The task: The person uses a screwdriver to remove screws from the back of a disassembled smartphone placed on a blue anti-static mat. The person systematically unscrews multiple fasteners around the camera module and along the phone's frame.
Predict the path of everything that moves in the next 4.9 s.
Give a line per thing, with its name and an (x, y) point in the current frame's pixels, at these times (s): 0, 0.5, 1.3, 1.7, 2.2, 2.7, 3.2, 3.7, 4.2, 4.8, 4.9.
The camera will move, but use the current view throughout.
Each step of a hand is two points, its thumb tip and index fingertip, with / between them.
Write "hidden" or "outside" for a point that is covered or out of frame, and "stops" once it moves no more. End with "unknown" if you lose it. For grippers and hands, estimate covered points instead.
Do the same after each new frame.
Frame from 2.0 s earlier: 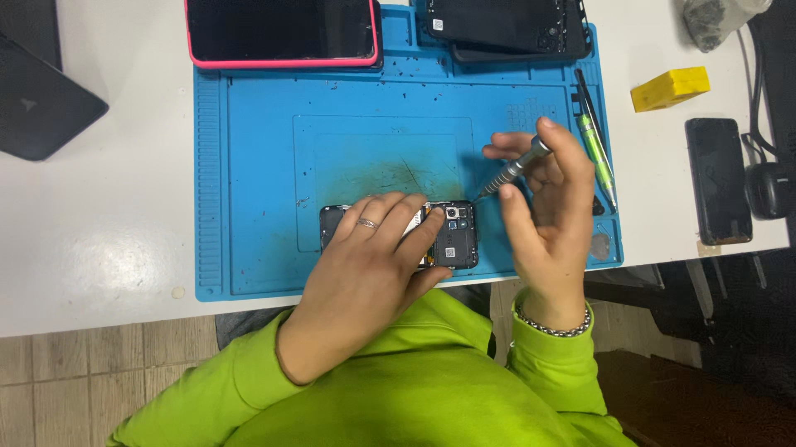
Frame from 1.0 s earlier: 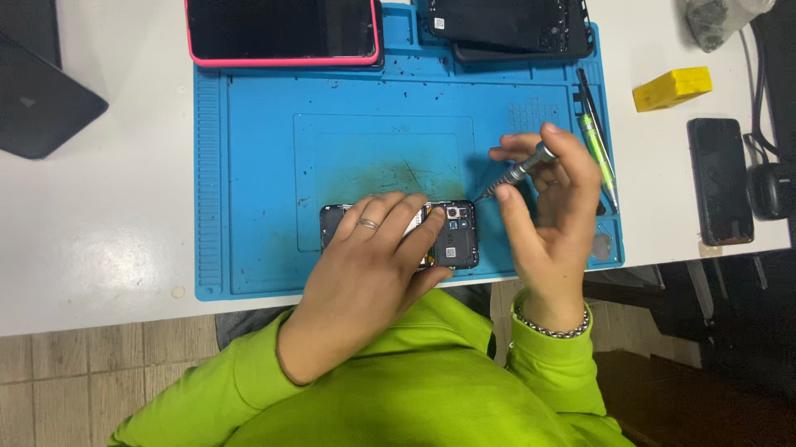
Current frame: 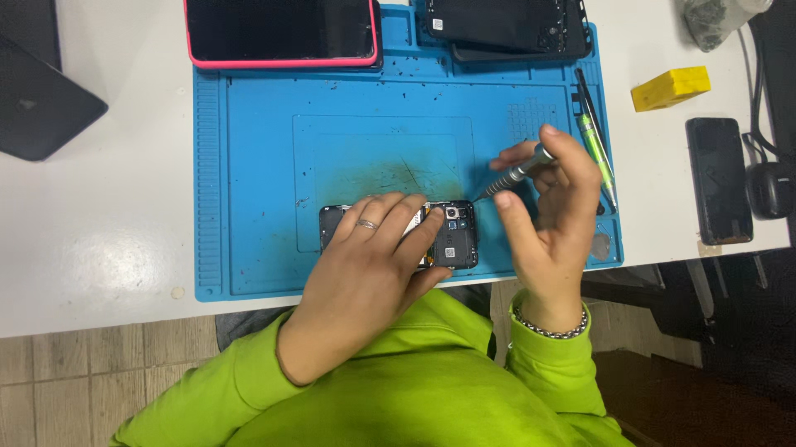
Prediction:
silver precision screwdriver: (514, 175) (525, 168) (479, 171) (531, 171) (506, 175) (503, 176) (480, 164) (474, 171) (506, 174) (494, 174) (493, 174)
right hand: (504, 190)/(544, 136) (512, 176)/(572, 129) (470, 183)/(517, 151) (513, 177)/(583, 142) (489, 184)/(547, 137) (487, 186)/(545, 140) (470, 170)/(526, 142) (463, 180)/(512, 150) (492, 180)/(553, 141) (477, 180)/(534, 136) (476, 181)/(535, 137)

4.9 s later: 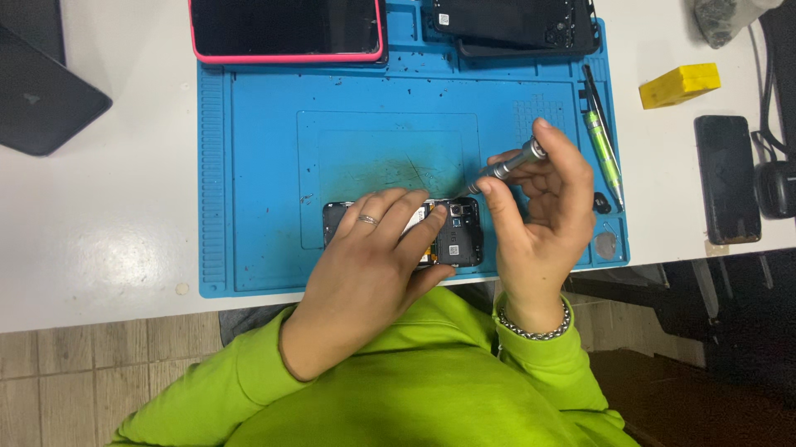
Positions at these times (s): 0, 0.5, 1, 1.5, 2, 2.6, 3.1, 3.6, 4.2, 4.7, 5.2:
silver precision screwdriver: (499, 170) (492, 172) (491, 170) (488, 170) (485, 169) stops
right hand: (481, 177)/(542, 132) (487, 180)/(528, 129) (471, 183)/(522, 131) (487, 186)/(519, 126) (482, 184)/(515, 121) (475, 184)/(516, 118) (477, 186)/(504, 124) (474, 187)/(500, 128) (479, 185)/(510, 126) stops

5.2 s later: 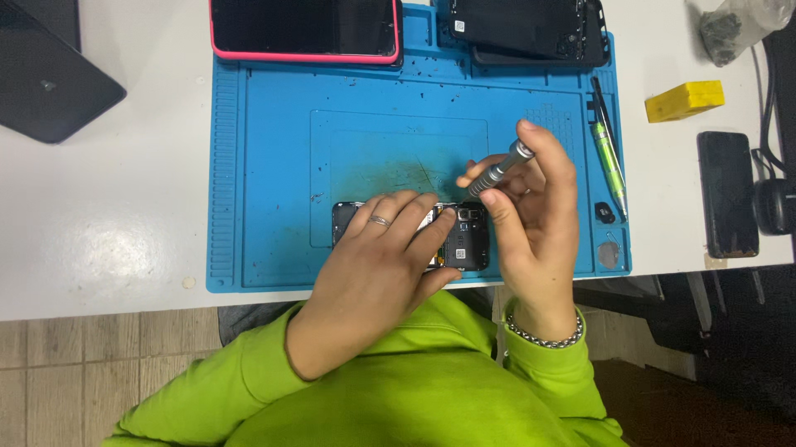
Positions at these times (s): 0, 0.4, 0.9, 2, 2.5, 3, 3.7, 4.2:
right hand: (487, 189)/(522, 132) (476, 190)/(530, 133) (480, 191)/(530, 138) (485, 193)/(521, 136) (493, 191)/(520, 139) (489, 189)/(521, 134) (462, 199)/(527, 135) (468, 195)/(525, 141)

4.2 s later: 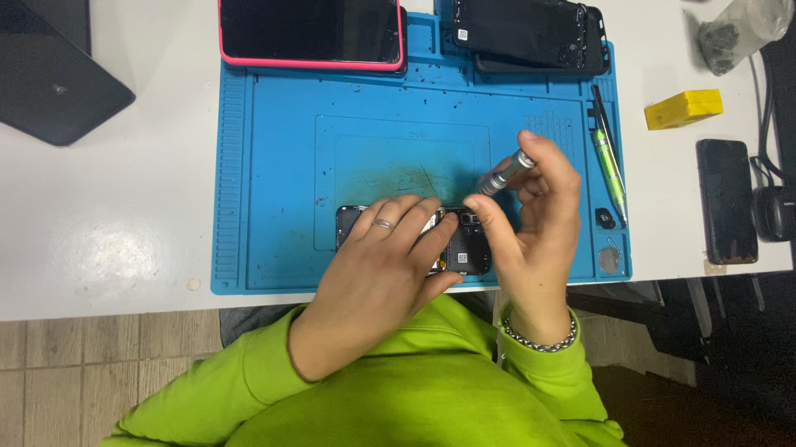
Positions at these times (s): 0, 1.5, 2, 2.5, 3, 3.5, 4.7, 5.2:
right hand: (471, 198)/(527, 146) (495, 184)/(535, 137) (482, 191)/(535, 140) (483, 191)/(534, 139) (482, 190)/(527, 135) (467, 194)/(531, 138) (469, 192)/(527, 143) (485, 195)/(523, 150)

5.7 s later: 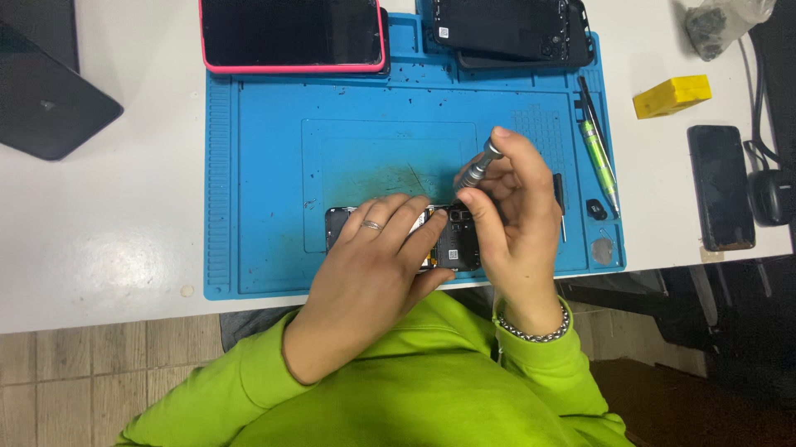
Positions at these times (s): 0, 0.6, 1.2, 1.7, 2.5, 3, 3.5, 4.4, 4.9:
right hand: (465, 187)/(498, 137) (472, 194)/(491, 143) (474, 191)/(505, 141) (455, 200)/(502, 141) (462, 192)/(503, 140) (481, 185)/(510, 136) (453, 192)/(510, 142) (470, 197)/(490, 149) (472, 194)/(495, 145)

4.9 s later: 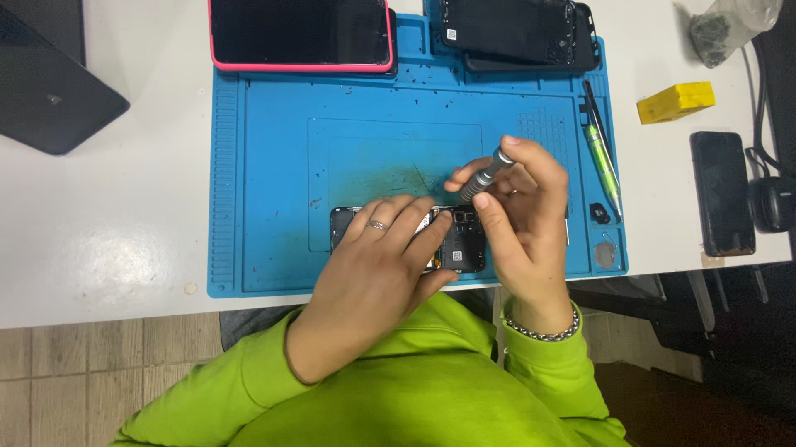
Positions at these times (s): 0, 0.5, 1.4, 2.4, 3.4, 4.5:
silver precision screwdriver: (483, 178) (482, 177) (485, 176) (499, 174) (486, 176) (486, 177)
right hand: (479, 196)/(504, 147) (481, 195)/(504, 142) (476, 191)/(510, 144) (482, 187)/(539, 137) (484, 186)/(511, 140) (473, 203)/(516, 142)

